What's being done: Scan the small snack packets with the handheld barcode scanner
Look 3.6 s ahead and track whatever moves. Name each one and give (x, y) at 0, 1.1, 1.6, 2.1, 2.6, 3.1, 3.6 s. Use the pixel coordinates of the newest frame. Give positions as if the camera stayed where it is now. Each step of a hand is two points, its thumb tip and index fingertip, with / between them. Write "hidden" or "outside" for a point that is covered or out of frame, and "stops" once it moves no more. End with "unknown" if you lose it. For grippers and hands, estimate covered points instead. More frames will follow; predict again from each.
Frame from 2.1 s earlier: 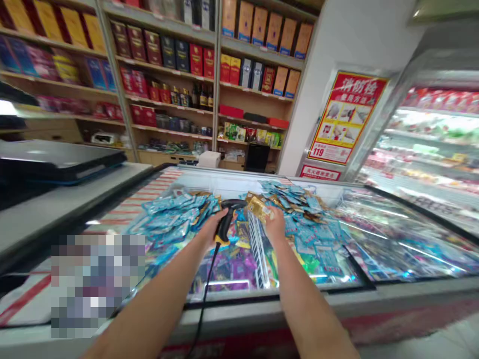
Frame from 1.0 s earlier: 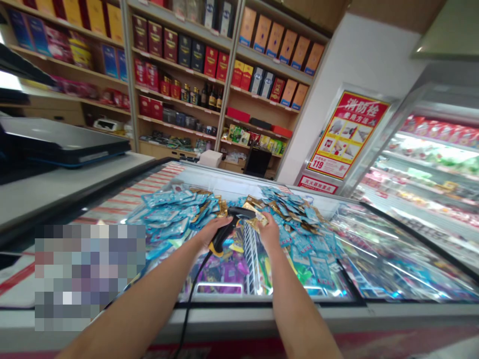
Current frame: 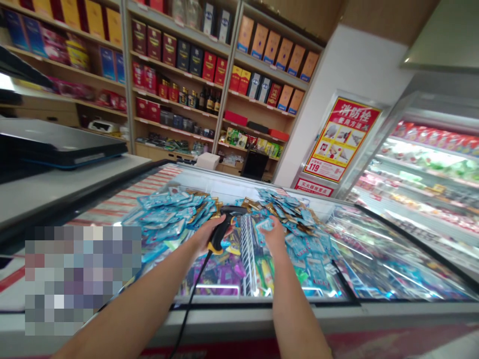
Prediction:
black and yellow barcode scanner: (223, 226) (225, 228) (225, 229) (224, 228) (224, 228) (229, 231) (235, 235)
blue snack packet: (264, 225) (256, 223) (258, 221) (260, 222) (262, 222) (248, 227) hidden
left hand: (226, 217)/(232, 220) (230, 220)/(233, 226) (229, 220)/(233, 226) (228, 220)/(233, 224) (229, 219)/(233, 225) (232, 221)/(237, 226) (239, 224)/(240, 232)
right hand: (261, 229)/(268, 217) (257, 227)/(259, 218) (260, 226)/(263, 217) (261, 228)/(268, 219) (264, 228)/(269, 219) (248, 229)/(250, 224) (255, 230)/(252, 229)

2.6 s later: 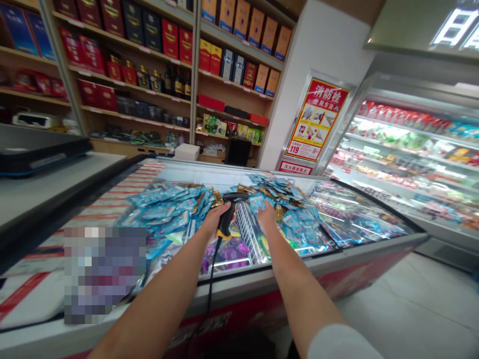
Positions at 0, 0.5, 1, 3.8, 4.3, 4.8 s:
black and yellow barcode scanner: (228, 212) (232, 215) (239, 217) (235, 206) (230, 209) (229, 208)
blue snack packet: (257, 203) (246, 210) hidden hidden hidden hidden
left hand: (231, 204)/(235, 208) (234, 205)/(239, 209) (241, 207)/(242, 214) (236, 202)/(240, 204) (230, 201)/(237, 208) (229, 201)/(235, 207)
right hand: (260, 208)/(264, 201) (247, 211)/(247, 207) (253, 211)/(250, 211) unknown

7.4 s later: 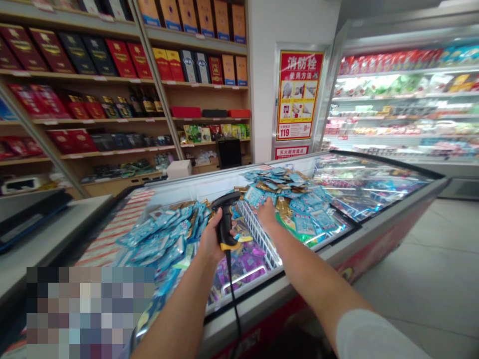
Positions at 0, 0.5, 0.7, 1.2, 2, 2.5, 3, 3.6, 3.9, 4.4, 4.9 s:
black and yellow barcode scanner: (225, 219) (226, 220) (230, 220) (226, 220) (223, 220) (224, 218) (228, 223) (228, 224) (229, 223) (230, 227) (234, 226)
blue snack packet: (254, 196) (243, 206) (240, 212) hidden hidden hidden hidden hidden hidden hidden hidden
blue snack packet: hidden hidden hidden hidden (265, 203) (253, 207) (253, 207) (254, 207) (258, 205) (257, 206) hidden
left hand: (222, 211)/(231, 213) (223, 212)/(232, 211) (227, 213)/(235, 212) (223, 213)/(232, 210) (219, 214)/(228, 211) (221, 213)/(230, 210) (227, 215)/(234, 213) (231, 215)/(235, 216) (232, 213)/(235, 219) (234, 215)/(237, 219) (233, 218)/(240, 217)
right hand: (256, 203)/(262, 202) (246, 209)/(246, 207) (243, 211)/(243, 215) (243, 220)/(245, 222) (268, 208)/(270, 196) (251, 214)/(255, 198) (254, 215)/(259, 196) (256, 214)/(260, 196) (257, 214)/(264, 195) (259, 213)/(266, 194) (245, 222)/(239, 220)

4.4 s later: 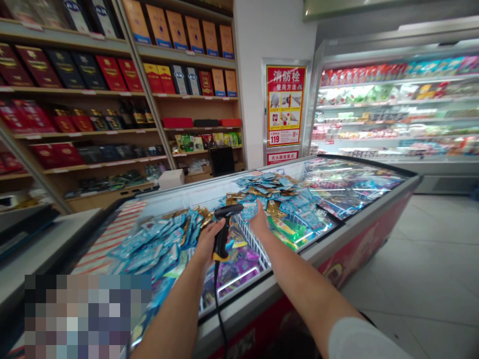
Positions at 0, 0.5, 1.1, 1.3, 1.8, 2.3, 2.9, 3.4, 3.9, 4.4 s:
black and yellow barcode scanner: (222, 231) (226, 231) (220, 230) (222, 230) (211, 225) (224, 231) (222, 231) (227, 230) (215, 228) (218, 229)
left hand: (226, 220)/(229, 224) (226, 223)/(233, 222) (218, 221)/(225, 220) (221, 222)/(228, 221) (207, 219)/(214, 219) (227, 222)/(231, 225) (224, 221)/(230, 224) (226, 222)/(234, 222) (212, 221)/(219, 222) (216, 221)/(222, 221)
right hand: (251, 218)/(257, 199) (238, 227)/(232, 225) (249, 217)/(247, 218) (248, 217)/(249, 209) (250, 214)/(256, 206) unknown

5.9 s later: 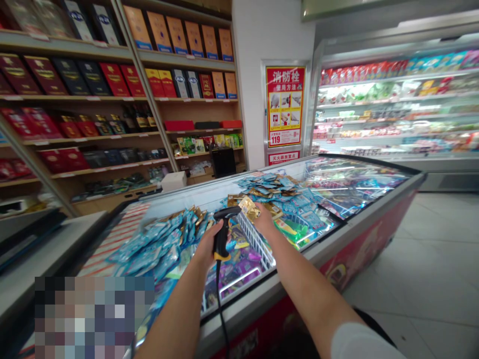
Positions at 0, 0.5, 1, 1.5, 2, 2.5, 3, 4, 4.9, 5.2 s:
gold snack packet: (249, 207) (241, 219) hidden hidden hidden hidden hidden hidden hidden hidden
gold snack packet: hidden hidden hidden (248, 213) (249, 212) (249, 212) (250, 212) (241, 224) hidden hidden
left hand: (224, 222)/(227, 226) (222, 222)/(231, 222) (213, 222)/(221, 220) (215, 221)/(223, 222) (223, 221)/(228, 224) (223, 220)/(229, 224) (230, 224)/(235, 227) (229, 223)/(234, 225) (219, 221)/(227, 219) (221, 222)/(228, 219)
right hand: (252, 216)/(253, 203) (242, 223)/(240, 217) (263, 217)/(264, 212) (253, 220)/(258, 209) (252, 220)/(256, 211) unknown

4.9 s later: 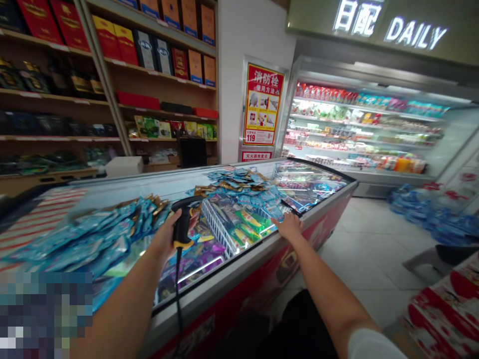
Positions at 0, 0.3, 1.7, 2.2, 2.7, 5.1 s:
black and yellow barcode scanner: (183, 220) (183, 222) (183, 223) (186, 225) (196, 213) (183, 213)
blue snack packet: (275, 212) (276, 214) (215, 202) (218, 198) (218, 199) hidden
left hand: (182, 213)/(191, 211) (184, 213)/(193, 211) (185, 213)/(190, 215) (190, 212)/(195, 216) (193, 205)/(202, 208) (178, 209)/(187, 205)
right hand: (273, 218)/(282, 213) (273, 221)/(279, 211) (216, 206)/(222, 195) (219, 200)/(225, 196) (221, 200)/(222, 197) unknown

